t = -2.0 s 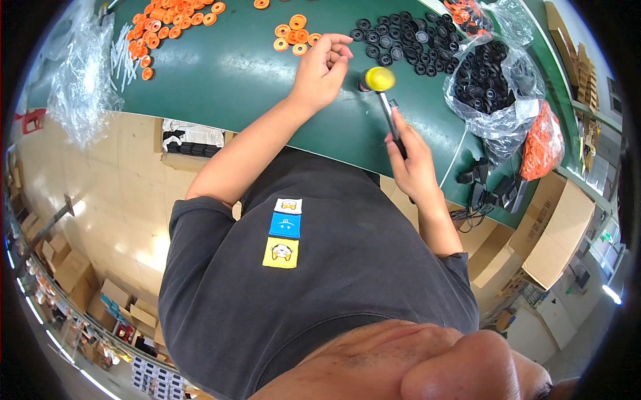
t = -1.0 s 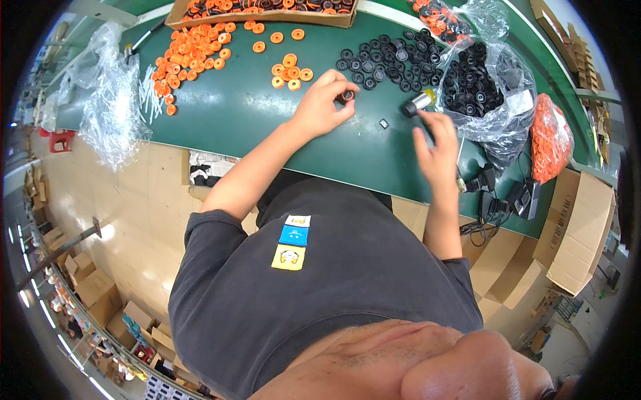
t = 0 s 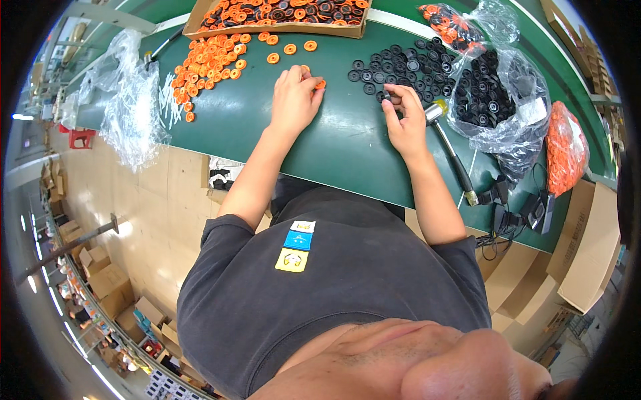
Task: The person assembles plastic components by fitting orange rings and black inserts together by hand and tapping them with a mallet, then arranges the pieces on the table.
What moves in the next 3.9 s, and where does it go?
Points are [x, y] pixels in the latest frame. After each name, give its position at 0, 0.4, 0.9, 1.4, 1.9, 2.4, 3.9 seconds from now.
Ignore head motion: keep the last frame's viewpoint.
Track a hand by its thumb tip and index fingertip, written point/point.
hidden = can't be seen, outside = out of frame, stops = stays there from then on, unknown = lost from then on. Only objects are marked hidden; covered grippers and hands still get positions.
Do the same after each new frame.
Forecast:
orange plastic ring: [320, 85] [366, 108] [365, 104] [366, 106] [368, 108] stops
black round insert: [384, 96] [381, 100] [376, 104] [372, 105] [370, 107] [369, 109] [366, 110]
left hand: [321, 92]/[320, 80] [364, 106]/[364, 99] [362, 112]/[365, 95] [361, 111]/[367, 96] [358, 108]/[367, 97] stops
right hand: [384, 102]/[387, 87] [379, 106]/[380, 89] [374, 113]/[375, 93] [372, 114]/[375, 96] [371, 116]/[373, 99] [370, 118]/[371, 102] [367, 119]/[368, 102]

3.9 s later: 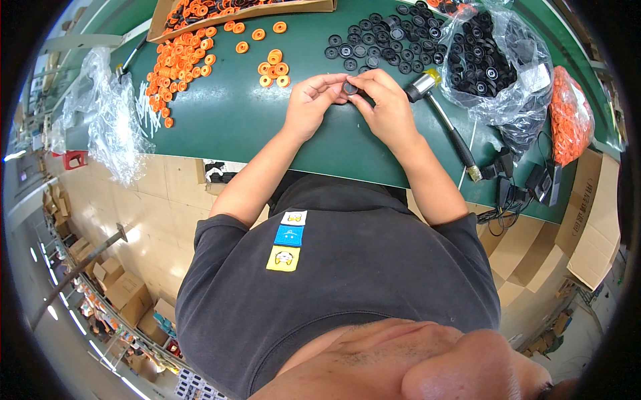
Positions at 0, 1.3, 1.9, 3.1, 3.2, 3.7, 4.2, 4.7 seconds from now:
mallet with yellow and black head: [443, 117] [443, 117] [443, 117] [443, 117] [443, 117] [443, 116] [423, 129] [395, 123]
orange plastic ring: [348, 89] [351, 91] [349, 91] [352, 88] [353, 87] [363, 99] stops
black round insert: [350, 88] [352, 90] [351, 90] [353, 85] [354, 85] [363, 98] stops
left hand: [339, 86]/[346, 77] [342, 91]/[350, 80] [341, 89]/[350, 80] [347, 86]/[350, 78] [348, 85]/[351, 77] [362, 103]/[365, 94] [350, 94]/[357, 81] [348, 93]/[352, 77]
right hand: [352, 97]/[351, 80] [355, 99]/[352, 83] [355, 99]/[353, 82] [353, 89]/[352, 82] [354, 88]/[353, 81] [439, 120]/[451, 105] [418, 143]/[414, 129] [398, 146]/[401, 119]

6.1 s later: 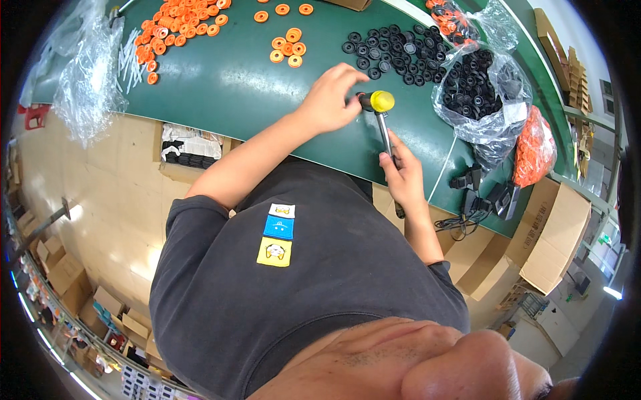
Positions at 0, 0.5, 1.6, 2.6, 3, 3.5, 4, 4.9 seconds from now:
mallet with yellow and black head: [385, 134] [421, 123] [427, 126] stops
orange plastic ring: [306, 9] [306, 9] [356, 38] [377, 67] [379, 68] [378, 71] stops
left hand: [353, 97]/[364, 78] [358, 102]/[364, 91] [351, 32]/[351, 23] [370, 75]/[375, 60] [370, 75]/[376, 62] stops
right hand: [383, 157]/[387, 135] [425, 141]/[432, 121] [378, 78]/[385, 61] [382, 80]/[391, 64] [381, 81]/[388, 63] [377, 82]/[386, 65] stops

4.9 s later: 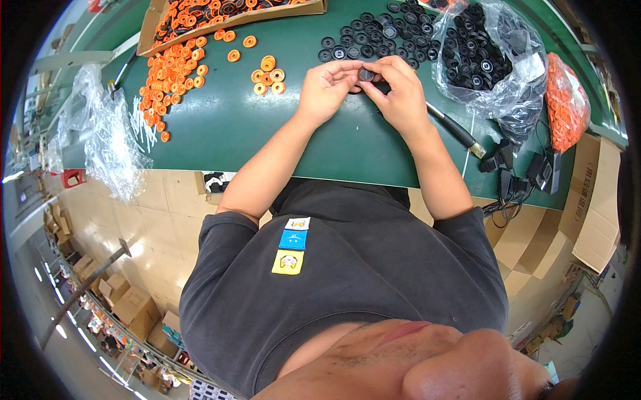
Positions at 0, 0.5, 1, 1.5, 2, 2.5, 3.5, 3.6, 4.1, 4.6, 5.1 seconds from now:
orange plastic ring: [364, 75] [365, 76] [363, 76] [361, 71] [363, 73] [362, 75] [360, 75] [361, 75] [365, 71] [365, 69] [352, 106]
black round insert: [366, 74] [367, 75] [365, 75] [362, 70] [365, 72] [364, 74] [362, 74] [362, 74] [364, 70] [365, 68] [352, 105]
left hand: [356, 75]/[363, 63] [354, 76]/[362, 65] [358, 71]/[362, 63] [355, 69]/[362, 58] [357, 76]/[363, 61] [355, 78]/[361, 65] [352, 75]/[358, 64] [355, 75]/[360, 65] [361, 74]/[359, 64] [361, 68]/[361, 61] [353, 95]/[351, 89]
right hand: [364, 84]/[368, 66] [364, 85]/[368, 67] [362, 85]/[365, 66] [361, 82]/[364, 59] [364, 83]/[366, 62] [365, 85]/[366, 65] [363, 85]/[362, 67] [363, 85]/[362, 67] [367, 76]/[363, 66] [367, 73]/[364, 62] [435, 133]/[436, 114]

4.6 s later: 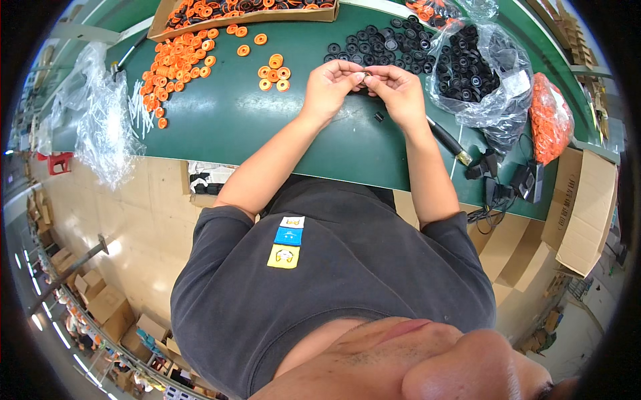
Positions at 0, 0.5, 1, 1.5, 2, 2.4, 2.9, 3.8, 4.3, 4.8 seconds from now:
mallet with yellow and black head: [431, 123] [417, 124] [392, 130] [378, 128] [374, 133] [382, 137] [407, 127] [425, 124] stops
orange plastic ring: [366, 76] [349, 110] [351, 110] [351, 110] [351, 110] [351, 110] [348, 106] outside hidden hidden
black round insert: [366, 75] [349, 109] [350, 109] [350, 109] [350, 109] [350, 109] [348, 105] outside hidden hidden
left hand: [360, 75]/[361, 70] [351, 100]/[349, 95] [349, 91]/[347, 88] [343, 79]/[343, 76] [342, 79]/[342, 76] [337, 80]/[341, 77] [350, 116]/[353, 98] [285, 5]/outside [270, 59]/[256, 48] [279, 58]/[270, 46]
right hand: [366, 80]/[363, 71] [424, 141]/[425, 123] [397, 154]/[397, 134] [390, 151]/[389, 120] [387, 155]/[383, 126] [390, 161]/[388, 132] [405, 146]/[404, 127] [357, 95]/[358, 89] [356, 92]/[358, 87] [363, 88]/[359, 71]

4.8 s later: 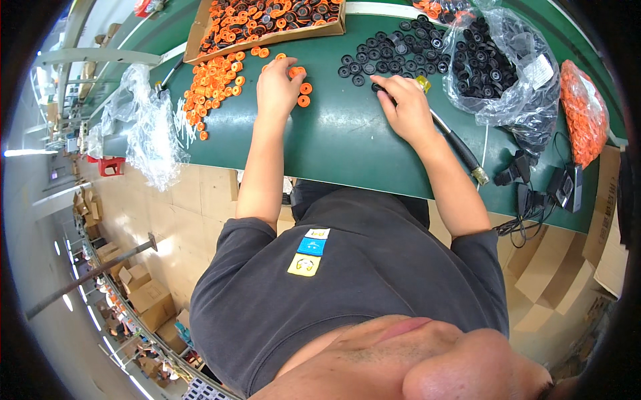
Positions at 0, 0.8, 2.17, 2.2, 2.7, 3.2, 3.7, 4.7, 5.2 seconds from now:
orange plastic ring: [296, 73] [366, 91] [375, 92] [375, 92] [375, 96] [376, 96] [375, 97] [372, 95] [376, 91]
left hand: [301, 74]/[292, 63] [366, 90]/[370, 81] [372, 97]/[378, 82] [372, 97]/[378, 83] [371, 100]/[379, 85] [372, 100]/[379, 85] [370, 97]/[378, 85] stops

